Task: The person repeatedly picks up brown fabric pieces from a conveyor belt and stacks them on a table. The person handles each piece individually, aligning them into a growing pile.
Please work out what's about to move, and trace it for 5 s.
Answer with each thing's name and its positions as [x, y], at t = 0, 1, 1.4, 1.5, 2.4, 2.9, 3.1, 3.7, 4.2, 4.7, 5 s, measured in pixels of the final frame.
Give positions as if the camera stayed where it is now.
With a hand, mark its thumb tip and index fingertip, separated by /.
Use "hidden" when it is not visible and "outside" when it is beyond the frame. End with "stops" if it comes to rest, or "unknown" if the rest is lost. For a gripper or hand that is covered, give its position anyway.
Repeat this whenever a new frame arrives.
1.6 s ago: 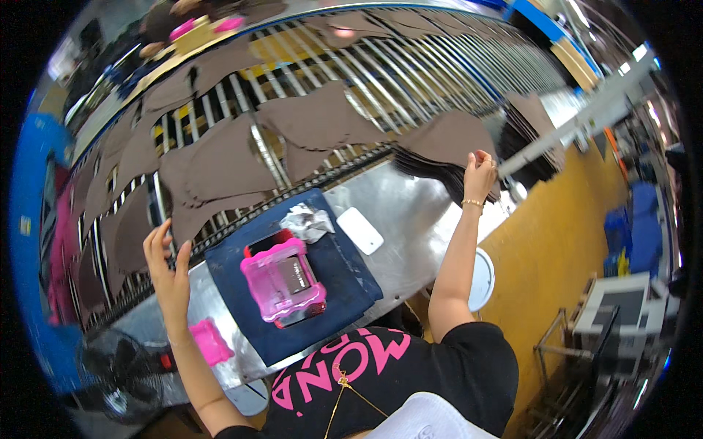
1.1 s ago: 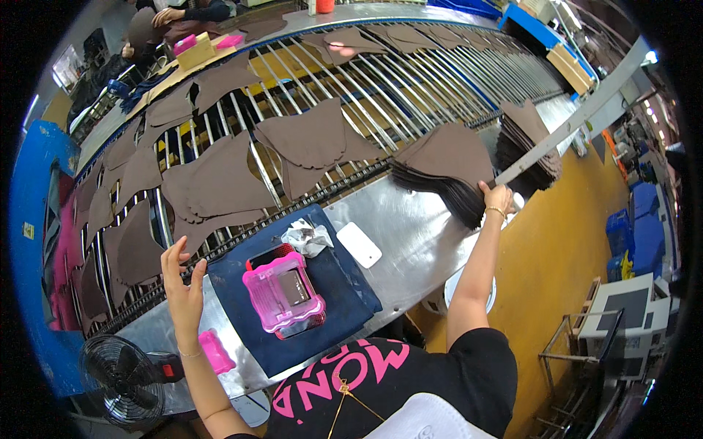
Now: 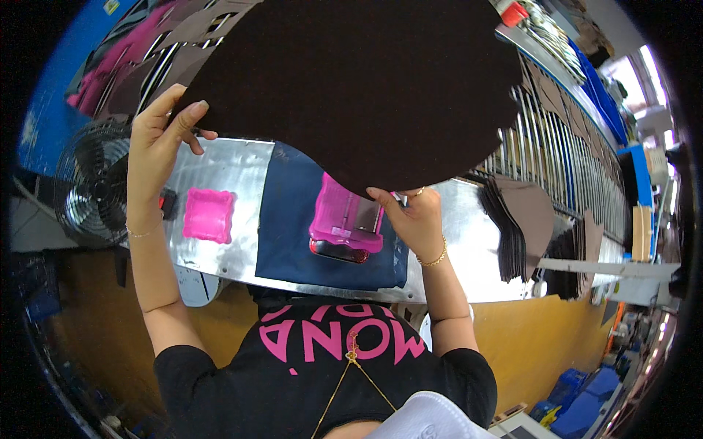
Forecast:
brown scalloped fabric piece: [357, 88] [523, 241] [475, 152] [457, 145] [432, 113] [424, 112] stops
brown scalloped fabric piece: [527, 214] [527, 214] [527, 214] [527, 214] [527, 214] [527, 214] [540, 207] [548, 203] [445, 62] [336, 114] [371, 205]
left hand: [200, 110]/[201, 91] [427, 189]/[428, 189] [518, 110]/[514, 106] [508, 113]/[505, 108] [261, 113]/[258, 85] [263, 116]/[257, 88] [281, 121]/[277, 90] [295, 131]/[292, 97] [298, 113]/[302, 109] [196, 141]/[196, 136] [284, 182]/[285, 178]
right hand: [375, 196]/[378, 183] [511, 282]/[520, 279] [505, 175]/[521, 166] [482, 151]/[488, 159] [436, 137]/[434, 134] [534, 239]/[535, 251] [528, 254]/[529, 271] [564, 244]/[567, 247] [487, 174]/[496, 181] [378, 201]/[382, 193] [425, 244]/[426, 233]

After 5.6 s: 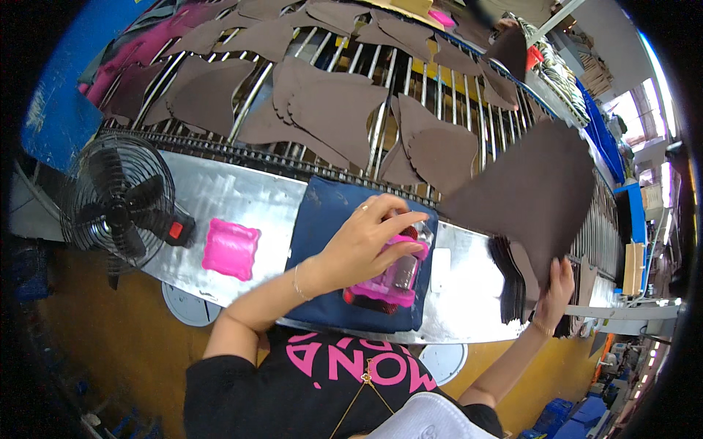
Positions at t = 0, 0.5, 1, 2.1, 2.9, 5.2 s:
brown scalloped fabric piece: [533, 192] [372, 31] [370, 51] [323, 45] stops
brown scalloped fabric piece: [536, 265] [536, 265] [536, 265] [531, 263] [548, 248] [485, 171]
left hand: [415, 253]/[421, 220] [375, 247]/[381, 221] [380, 251]/[386, 225] [337, 203]/[343, 190] [343, 202]/[346, 182] [355, 222]/[359, 205]
right hand: [554, 259]/[553, 252] [416, 59]/[416, 56] [400, 72]/[401, 66] [528, 305]/[526, 314] [555, 288]/[559, 285] [504, 199]/[496, 201]

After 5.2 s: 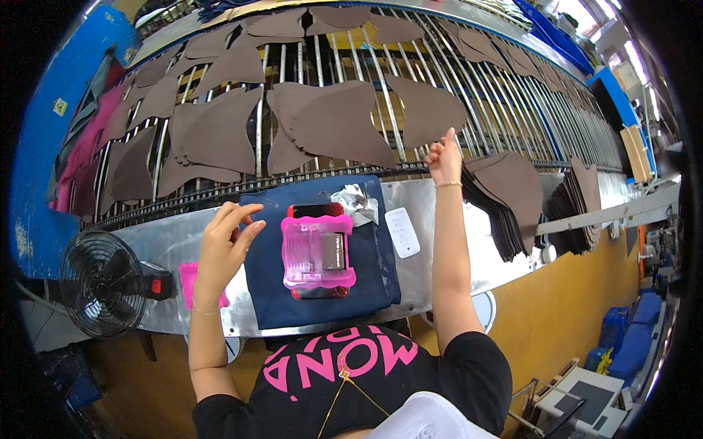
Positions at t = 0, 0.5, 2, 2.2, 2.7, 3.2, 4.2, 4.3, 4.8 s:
brown scalloped fabric piece: [509, 184] [512, 183] [336, 277] [409, 284] [427, 96] [302, 35] [293, 56] stops
brown scalloped fabric piece: hidden hidden [509, 179] [509, 179] [509, 179] [509, 179] [509, 179] [509, 179] [530, 189]
left hand: [263, 222]/[261, 205] [278, 214]/[279, 200] [220, 241]/[220, 237] [287, 242]/[285, 234] [311, 201]/[306, 178] [299, 236]/[315, 214] [271, 231]/[285, 201] [259, 229]/[275, 198] [249, 216]/[251, 189]
right hand: [451, 129]/[445, 135] [522, 225]/[535, 232] [392, 242]/[379, 237] [439, 258]/[434, 245] [498, 152]/[494, 143] [354, 48]/[354, 45] [522, 159]/[530, 157] [526, 200]/[536, 205] [531, 223]/[536, 226]

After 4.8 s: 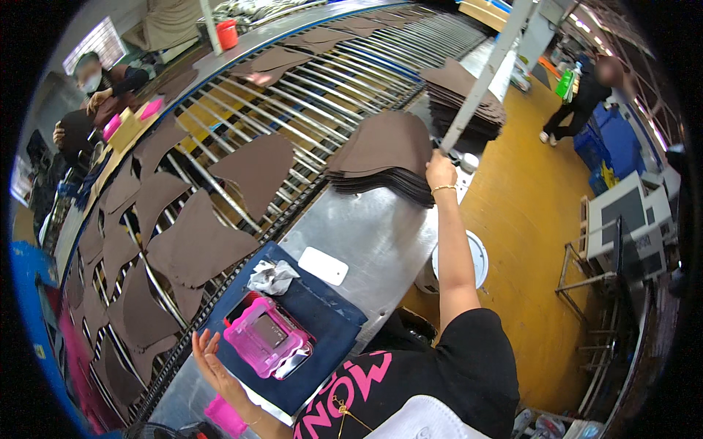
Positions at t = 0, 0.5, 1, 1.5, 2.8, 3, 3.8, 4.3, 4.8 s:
brown scalloped fabric piece: [387, 143] [201, 204] [171, 286] [293, 294] [265, 179] [247, 222] stops
brown scalloped fabric piece: hidden [371, 152] [371, 152] [371, 152] [371, 152] [371, 152] [379, 146] [194, 224] [179, 296]
left hand: [204, 353]/[194, 332] [193, 316]/[177, 296] [146, 399]/[139, 392] [222, 359]/[220, 355] [181, 346]/[166, 334] [185, 341]/[169, 330] [196, 342]/[180, 328] [199, 321]/[177, 300] [153, 402]/[141, 393]
right hand: [428, 159]/[434, 156] [320, 201]/[310, 195] [260, 329]/[254, 320] [343, 276]/[334, 278] [312, 155]/[312, 144] [374, 140]/[379, 136] [427, 149]/[434, 143] [316, 192]/[310, 176] [265, 323]/[257, 318]

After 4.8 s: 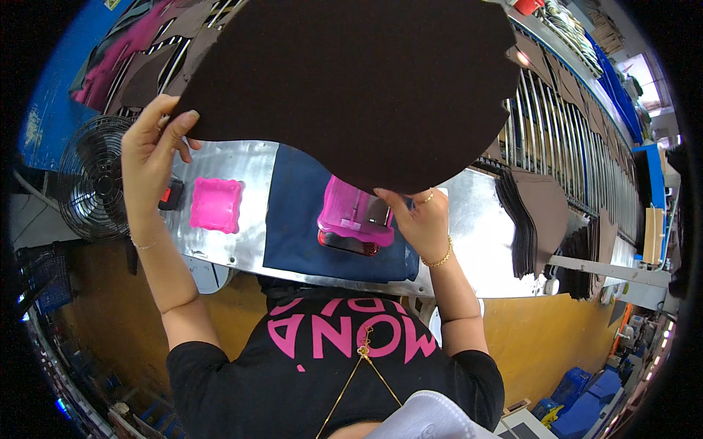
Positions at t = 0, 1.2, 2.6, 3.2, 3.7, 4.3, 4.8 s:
brown scalloped fabric piece: [357, 88] [506, 130] [433, 75] stops
brown scalloped fabric piece: [542, 209] [542, 209] [542, 209] [556, 209] [565, 105] [348, 87] [477, 223]
left hand: [189, 120]/[188, 100] [531, 78]/[552, 73] [276, 117]/[262, 82] [277, 133]/[263, 95] [348, 128]/[335, 72] [198, 135]/[198, 119] [357, 190]/[359, 183]
right hand: [381, 195]/[385, 185] [525, 192]/[534, 182] [539, 252]/[540, 265] [541, 253]/[545, 266] [567, 197]/[567, 190] [385, 195]/[391, 193] [482, 254]/[484, 248]

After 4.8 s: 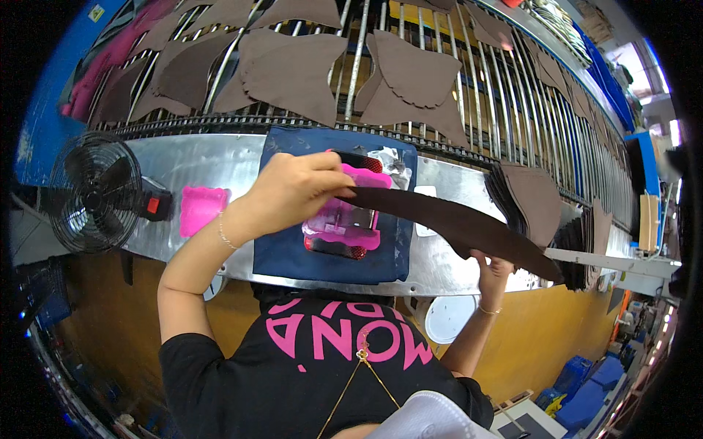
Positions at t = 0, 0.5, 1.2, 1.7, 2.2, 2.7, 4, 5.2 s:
brown scalloped fabric piece: [461, 225] [526, 140] [426, 83] stops
brown scalloped fabric piece: [535, 200] [535, 200] [530, 198] [565, 184] [363, 66] [329, 115] [500, 96] [490, 85]
brown scalloped fabric piece: hidden hidden hidden [540, 210] [540, 210] [540, 210] [540, 210] [562, 123]
left hand: [341, 193]/[343, 186] [510, 99]/[498, 78] [396, 85]/[387, 71] [369, 98]/[368, 84] [234, 100]/[233, 87] [221, 156]/[214, 152] [264, 150]/[267, 132] [330, 124]/[331, 91]
right hand: [473, 250]/[475, 244] [566, 209]/[567, 201] [528, 247]/[537, 257] [563, 236]/[566, 230] [407, 186]/[422, 187] [396, 209]/[398, 203] [487, 122]/[494, 115] [583, 202]/[585, 197]

